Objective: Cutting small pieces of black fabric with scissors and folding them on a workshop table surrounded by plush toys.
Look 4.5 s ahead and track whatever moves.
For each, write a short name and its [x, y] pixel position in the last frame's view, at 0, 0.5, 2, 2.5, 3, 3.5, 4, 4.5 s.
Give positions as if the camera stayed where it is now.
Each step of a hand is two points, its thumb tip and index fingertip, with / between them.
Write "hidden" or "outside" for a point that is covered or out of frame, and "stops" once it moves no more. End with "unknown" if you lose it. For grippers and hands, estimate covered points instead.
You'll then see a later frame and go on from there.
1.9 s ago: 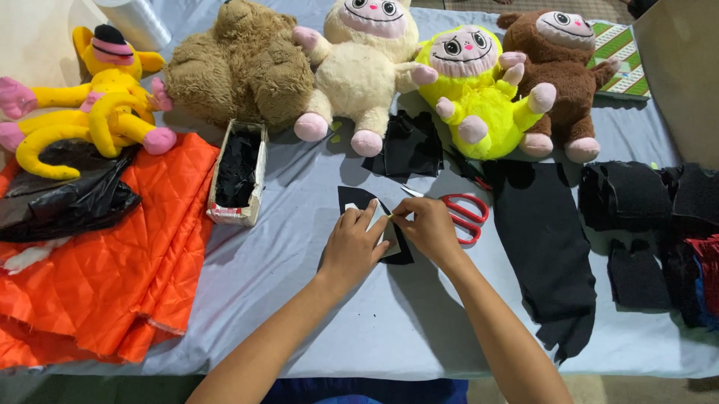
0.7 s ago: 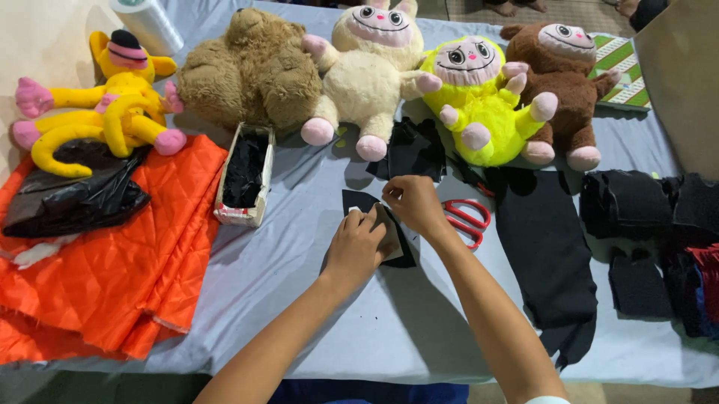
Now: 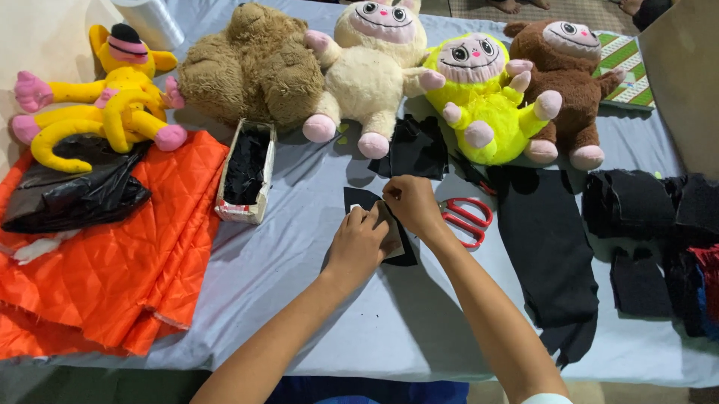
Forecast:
left hand: [381, 247]/[380, 234] [382, 246]/[384, 229] [393, 243]/[388, 225] [391, 243]/[387, 224] [397, 240]/[390, 225] [392, 236]/[388, 225] [352, 250]/[385, 227] [356, 249]/[386, 226]
right hand: [389, 193]/[384, 190] [392, 198]/[386, 195] [409, 236]/[402, 231] [408, 240]/[400, 237] [411, 231]/[403, 227] [421, 263]/[410, 262] [397, 259]/[388, 258] [370, 270]/[360, 267]

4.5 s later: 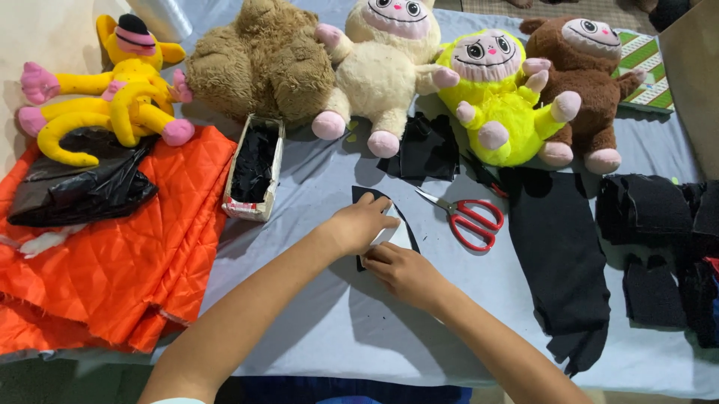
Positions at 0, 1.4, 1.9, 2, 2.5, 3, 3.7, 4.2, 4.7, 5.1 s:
small yellow tailor's chalk: hidden hidden hidden hidden hidden hidden [385, 247] [409, 225] [413, 222] [393, 215]
left hand: [362, 249]/[393, 226] [355, 252]/[392, 227] [358, 252]/[393, 226] [358, 253]/[393, 225] [359, 252]/[392, 225] [356, 252]/[391, 225] [359, 246]/[390, 228] [379, 253]/[388, 239] [392, 255]/[393, 236] [396, 263]/[392, 234]
right hand: [376, 270]/[366, 267] [411, 262]/[402, 260] [384, 270]/[373, 266] [373, 270]/[362, 266] [383, 265]/[374, 263] [378, 263]/[371, 265] [394, 248]/[389, 243] [413, 226]/[411, 220] [416, 223]/[415, 217] [395, 215]/[391, 207]

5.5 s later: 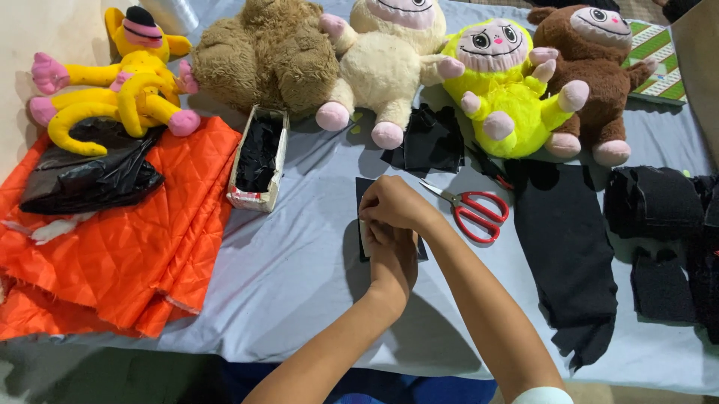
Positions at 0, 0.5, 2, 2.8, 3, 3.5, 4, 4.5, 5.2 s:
left hand: [405, 255]/[402, 220] [406, 260]/[399, 232] [409, 253]/[400, 223] [394, 243]/[393, 232] [389, 241]/[394, 228] [389, 250]/[386, 261] [392, 243]/[386, 253] [392, 240]/[385, 249] [390, 238]/[382, 244]
right hand: [364, 214]/[361, 213] [359, 213]/[364, 212] [369, 193]/[363, 194] [367, 192]/[360, 184] [368, 191]/[360, 183] [360, 192]/[352, 192] [362, 190]/[357, 190] [371, 187]/[366, 186] [377, 197]/[371, 193]

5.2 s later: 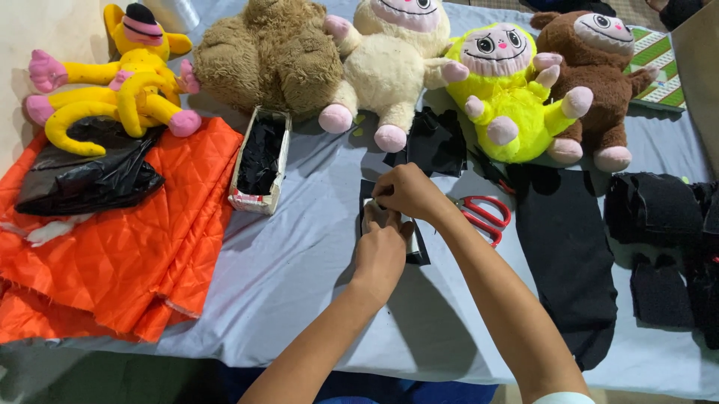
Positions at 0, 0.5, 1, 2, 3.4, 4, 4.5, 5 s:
left hand: [393, 242]/[385, 248] [395, 237]/[386, 243] [396, 246]/[384, 248] [397, 244]/[385, 247] [392, 250]/[385, 254] [392, 244]/[403, 220] [403, 246]/[402, 224] [400, 261]/[396, 253]
right hand: [380, 200]/[374, 196] [382, 201]/[375, 197] [384, 204]/[378, 200] [385, 204]/[375, 199] [396, 187]/[388, 189] [410, 186]/[400, 187] [408, 191]/[400, 187] [366, 214]/[361, 215]

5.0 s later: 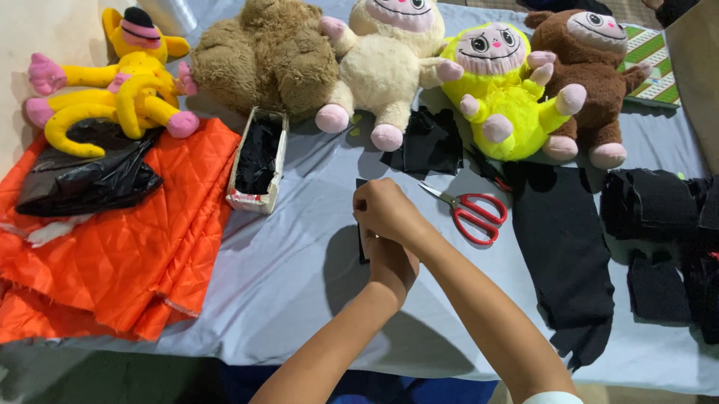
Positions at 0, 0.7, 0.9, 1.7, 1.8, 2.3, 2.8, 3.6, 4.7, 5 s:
white paper pattern template: [367, 235] [367, 235] [367, 235] [367, 235] [367, 235] [367, 235] [367, 235] [374, 217] [316, 170] [316, 170]
small yellow tailor's chalk: hidden hidden hidden hidden hidden hidden hidden [393, 189] [366, 215] [366, 216]
left hand: [397, 260]/[393, 252] [367, 262]/[364, 253] [361, 272]/[358, 263] [364, 278]/[361, 268] [365, 278]/[362, 266] [367, 277]/[365, 265] [400, 245]/[396, 233] [380, 237]/[383, 214] [369, 192]/[367, 178] [367, 193]/[367, 179]
right hand: [362, 214]/[357, 215] [370, 223]/[368, 223] [369, 229]/[366, 229] [356, 238]/[372, 199] [364, 245]/[365, 200] [368, 224]/[364, 229] [370, 230]/[367, 234] [397, 184]/[397, 179] [372, 212]/[367, 207] [371, 212]/[365, 207]

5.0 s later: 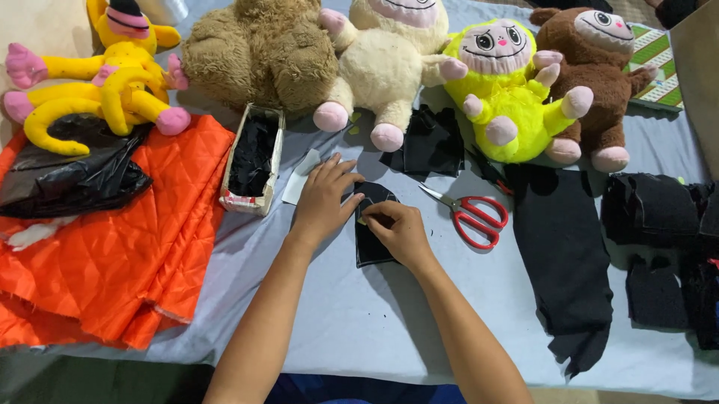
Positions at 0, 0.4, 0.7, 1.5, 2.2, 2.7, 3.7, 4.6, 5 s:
white paper pattern template: [303, 183] [303, 183] [303, 183] [303, 183] [303, 183] [303, 183] [325, 183] [326, 169] [326, 169]
small curved black fabric piece: [380, 229] [380, 229] [380, 229] [380, 229] [380, 229] [380, 229] [380, 229] [398, 225] [398, 207]
small yellow tailor's chalk: [362, 221] [360, 223] [360, 221] [358, 241] [380, 238] [396, 236] [327, 148] stops
left hand: [363, 196]/[363, 181] [363, 196]/[362, 181] [364, 196]/[363, 181] [363, 195]/[363, 180] [398, 217]/[398, 209] [399, 231]/[396, 218] [348, 183]/[341, 164] [361, 181]/[394, 197] [378, 206]/[357, 147]
right hand: [367, 217]/[360, 211] [366, 219]/[360, 213] [365, 218]/[361, 213] [363, 239]/[357, 234] [402, 206]/[402, 200] [453, 182]/[452, 176] [455, 204]/[452, 194] [464, 218]/[468, 201] [463, 215]/[467, 189]

